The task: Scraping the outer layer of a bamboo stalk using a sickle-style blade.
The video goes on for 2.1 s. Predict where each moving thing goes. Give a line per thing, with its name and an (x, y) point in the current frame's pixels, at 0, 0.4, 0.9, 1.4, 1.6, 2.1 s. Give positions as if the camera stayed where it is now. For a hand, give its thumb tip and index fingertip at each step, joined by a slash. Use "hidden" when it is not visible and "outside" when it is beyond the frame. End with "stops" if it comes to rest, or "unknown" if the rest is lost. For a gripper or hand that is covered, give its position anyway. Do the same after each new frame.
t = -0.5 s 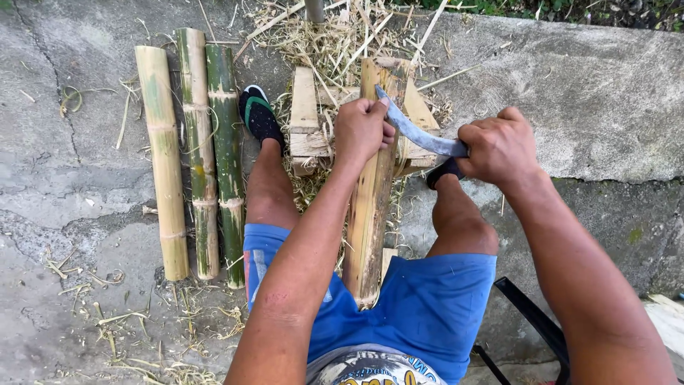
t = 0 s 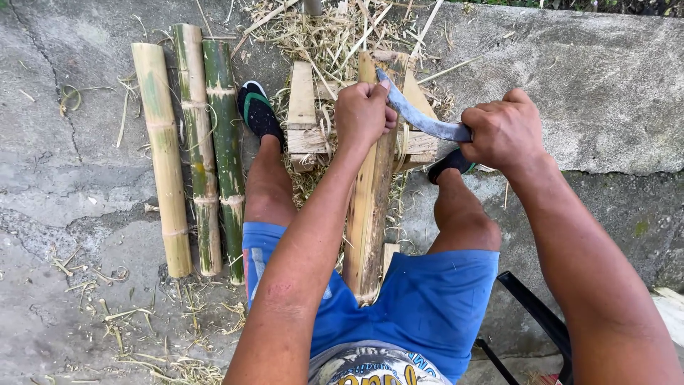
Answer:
curved sickle blade: (424, 123) (424, 124) (420, 151) (416, 151) (397, 143) (394, 78)
left hand: (387, 85)/(390, 105) (386, 84)/(392, 101) (384, 88)/(378, 90) (348, 74)/(356, 98) (366, 112)/(363, 116) (352, 73)/(348, 73)
right hand: (470, 138)/(477, 141) (468, 137)/(473, 140) (427, 182)/(438, 182) (437, 181)/(449, 185) (435, 163)/(444, 159) (419, 100)/(423, 113)

